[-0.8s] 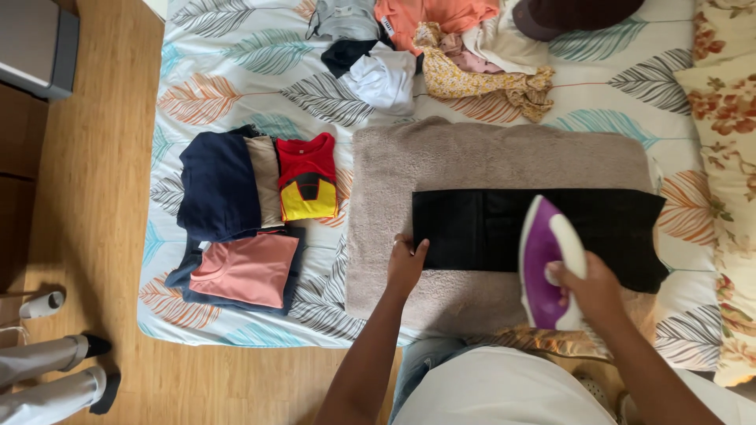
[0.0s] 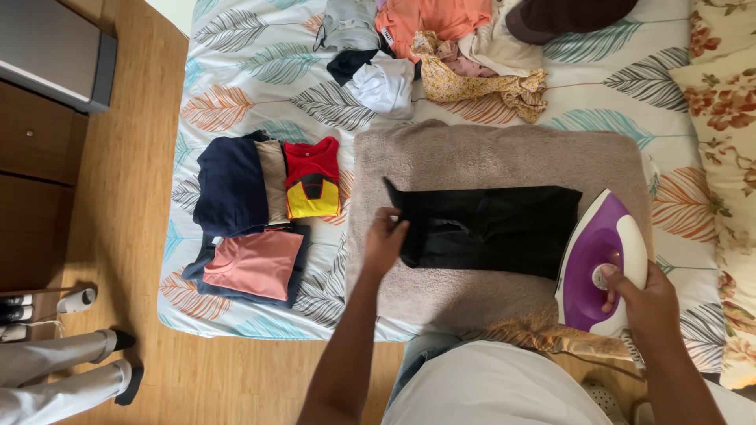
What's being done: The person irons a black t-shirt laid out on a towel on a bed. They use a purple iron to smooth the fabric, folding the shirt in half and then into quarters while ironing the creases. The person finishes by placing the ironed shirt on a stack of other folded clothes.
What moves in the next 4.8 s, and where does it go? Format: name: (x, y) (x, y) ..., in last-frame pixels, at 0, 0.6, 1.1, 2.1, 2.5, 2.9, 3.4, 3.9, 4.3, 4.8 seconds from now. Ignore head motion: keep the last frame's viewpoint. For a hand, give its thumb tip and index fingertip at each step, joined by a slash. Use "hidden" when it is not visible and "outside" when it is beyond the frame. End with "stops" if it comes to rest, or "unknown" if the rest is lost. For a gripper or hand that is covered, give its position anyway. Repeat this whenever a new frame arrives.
purple and white iron: (601, 264) (611, 286) (459, 234) (652, 291) (652, 304) (639, 298) (629, 289) (641, 290) (523, 267) (481, 251)
black t-shirt: (487, 229) (502, 232) (513, 230) (459, 232) (493, 231) (500, 238) (494, 235) (493, 227) (488, 231) (500, 227)
left hand: (403, 226)/(399, 215) (496, 252)/(488, 228) (439, 256)/(430, 248) (403, 233)/(404, 222) (516, 261)/(516, 257) (478, 236)/(451, 223) (472, 244)/(474, 225) (493, 257)/(500, 238) (467, 268)/(442, 236) (462, 269)/(451, 258)
right hand: (609, 270)/(612, 264) (617, 291)/(622, 283) (448, 233)/(467, 232) (670, 286)/(675, 281) (671, 302)/(668, 299) (655, 299)/(656, 296) (645, 291)/(643, 288) (655, 294)/(660, 288) (519, 274)/(533, 264) (477, 250)/(492, 250)

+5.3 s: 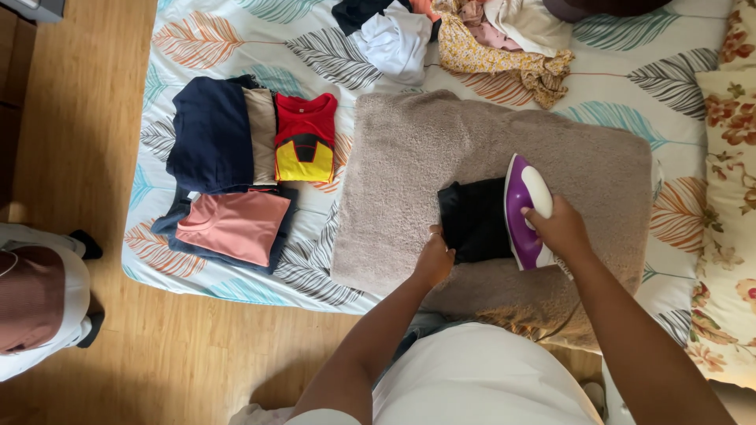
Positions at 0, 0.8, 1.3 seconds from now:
purple and white iron: (528, 214) (536, 247) (675, 275)
left hand: (450, 250)/(442, 234) (453, 256)/(443, 237) (465, 244)/(435, 237)
right hand: (525, 213)/(540, 213) (532, 250)/(550, 245) (676, 273)/(700, 281)

